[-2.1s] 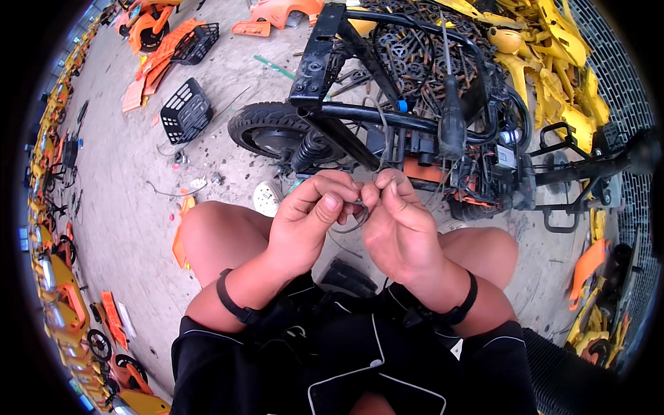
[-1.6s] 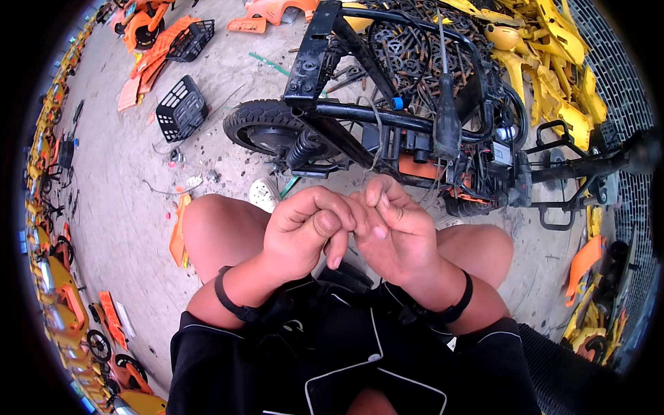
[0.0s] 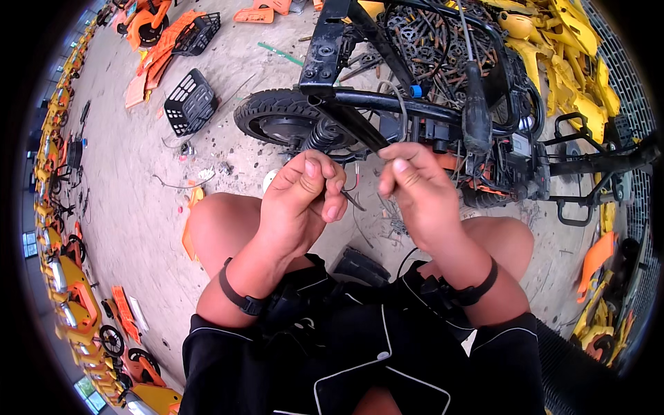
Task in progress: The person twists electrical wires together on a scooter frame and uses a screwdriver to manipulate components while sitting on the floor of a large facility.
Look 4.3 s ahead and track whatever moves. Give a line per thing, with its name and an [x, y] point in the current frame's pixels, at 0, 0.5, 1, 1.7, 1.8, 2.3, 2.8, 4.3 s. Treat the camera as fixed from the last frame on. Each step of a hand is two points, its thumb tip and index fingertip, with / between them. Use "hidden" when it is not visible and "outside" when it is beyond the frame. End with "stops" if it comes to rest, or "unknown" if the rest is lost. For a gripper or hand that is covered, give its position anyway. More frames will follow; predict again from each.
short gray electrical cable: [347, 196] [352, 191] [366, 190] [374, 195] [375, 194] [374, 196] [371, 202] [371, 206]
left hand: [307, 158]/[327, 172] [315, 165]/[335, 166] [317, 168]/[339, 174] [337, 185]/[350, 191] [338, 180]/[350, 186] [360, 195]/[360, 191] [359, 199]/[358, 196] [362, 202]/[362, 178]
right hand: [397, 166]/[378, 153] [360, 182]/[358, 172] [388, 190]/[369, 183] [413, 173]/[396, 174] [416, 177]/[399, 178] [388, 181]/[374, 176] [396, 189]/[380, 181] [380, 226]/[372, 200]

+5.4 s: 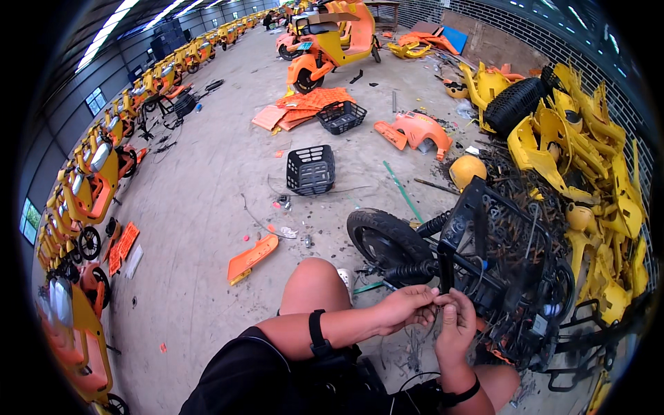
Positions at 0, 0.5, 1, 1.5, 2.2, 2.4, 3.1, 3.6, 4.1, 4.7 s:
short gray electrical cable: [436, 305] [444, 306] [448, 308] [449, 318] [447, 328] [439, 329] [435, 315] [433, 312] [430, 315] [430, 308]
left hand: [433, 288]/[437, 301] [442, 290]/[446, 304] [447, 291]/[452, 306] [448, 297]/[451, 314] [447, 339]/[442, 349] [443, 338]/[440, 347] [435, 318]/[434, 327] [429, 318]/[432, 327] [432, 317]/[431, 326] [430, 310]/[429, 317]
right hand: [446, 308]/[451, 293] [447, 311]/[447, 307] [454, 311]/[451, 308] [462, 318]/[458, 318] [455, 322]/[452, 325] [445, 326]/[442, 328] [441, 312]/[436, 313] [444, 303]/[439, 304] [435, 309]/[432, 308] [435, 300]/[432, 305]

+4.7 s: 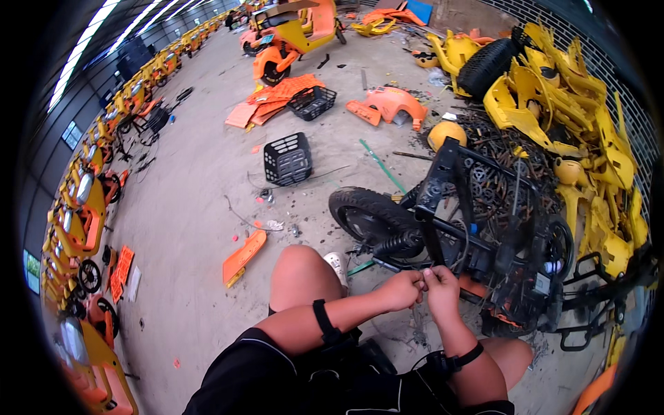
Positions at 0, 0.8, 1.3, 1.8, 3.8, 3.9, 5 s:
short gray electrical cable: [423, 280] [411, 284] [417, 279] [432, 285] [400, 260] [400, 261] [399, 251]
black-handled flathead screwdriver: hidden hidden hidden hidden [510, 224] [510, 224] [411, 276]
left hand: [423, 282]/[424, 290] [407, 280]/[406, 285] [415, 267]/[419, 271] [424, 270]/[426, 281] [395, 236]/[401, 248] [393, 235]/[400, 247] [401, 262]/[414, 236]
right hand: [427, 271]/[425, 277] [415, 276]/[413, 278] [420, 283]/[423, 276] [436, 288]/[433, 282] [513, 237]/[533, 222] [514, 224]/[534, 211] [422, 299]/[422, 282]

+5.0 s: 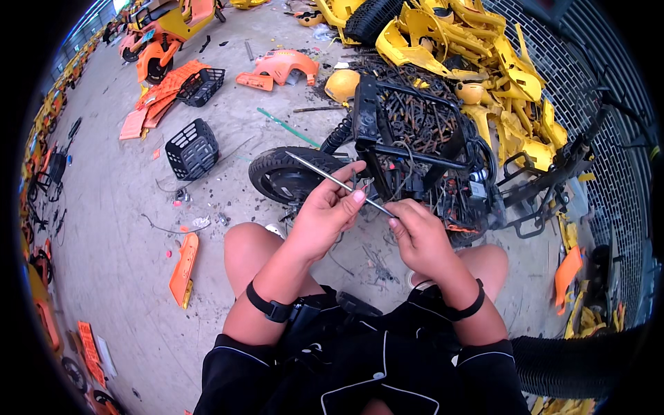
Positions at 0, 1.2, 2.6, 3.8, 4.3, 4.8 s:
short gray electrical cable: [354, 185] [368, 202] [376, 217] [365, 227] [360, 234] [359, 222]
black-handled flathead screwdriver: [373, 204] [368, 217] [380, 223] [378, 206] [368, 220] [364, 201]
left hand: [363, 192]/[361, 167] [360, 215]/[369, 195] [368, 228]/[379, 201] [362, 195]/[377, 194] [365, 195]/[375, 208] [356, 178]/[362, 186]
right hand: [393, 222]/[387, 206] [370, 227]/[359, 218] [388, 230]/[382, 228] [385, 212]/[383, 200] [371, 229]/[373, 214] [367, 210]/[372, 199]

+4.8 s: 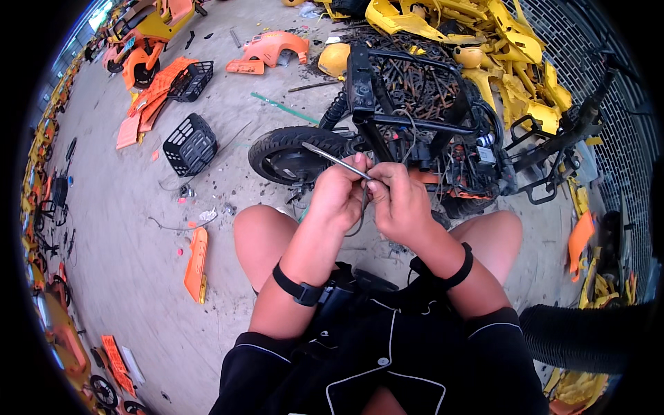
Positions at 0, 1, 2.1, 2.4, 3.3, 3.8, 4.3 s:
short gray electrical cable: [365, 199] [375, 173] [354, 157] [360, 162] [379, 176] [389, 162] [385, 163]
black-handled flathead screwdriver: [368, 177] [371, 183] [367, 218] [419, 155] [382, 161] [391, 163] [390, 160]
left hand: [358, 154]/[365, 161] [368, 145]/[374, 152] [334, 126]/[344, 132] [345, 129]/[354, 138] [369, 137]/[378, 144] [395, 182]/[388, 130] [390, 180]/[380, 134]
right hand: [372, 186]/[377, 174] [380, 194]/[374, 185] [389, 227]/[370, 215] [413, 173]/[414, 159] [380, 166]/[391, 169] [392, 162]/[398, 172] [392, 161]/[402, 151]

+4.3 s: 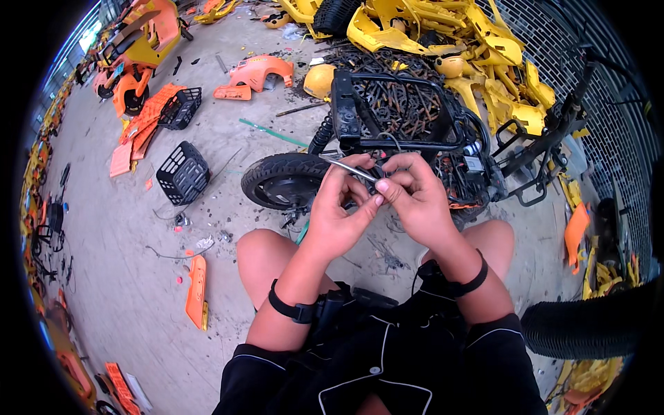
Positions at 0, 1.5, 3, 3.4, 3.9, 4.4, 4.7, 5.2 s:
short gray electrical cable: [372, 187] [375, 202] [382, 212] [379, 207] [386, 238] [391, 254] [387, 257] [372, 245]
black-handled flathead screwdriver: [378, 183] [378, 197] [388, 202] [384, 211] [395, 255] [403, 279] [402, 287] [401, 278]
left hand: [379, 202]/[366, 158] [371, 210]/[369, 173] [378, 186]/[390, 189] [369, 183]/[378, 191] [365, 202]/[378, 213] [366, 195]/[380, 203] [359, 189]/[373, 194] [326, 178]/[339, 181]
right hand: [379, 184]/[388, 173] [390, 207]/[380, 189] [383, 201]/[381, 198] [377, 213]/[389, 214] [383, 261]/[401, 253] [395, 285]/[417, 278] [395, 295]/[417, 286] [395, 283]/[413, 274]

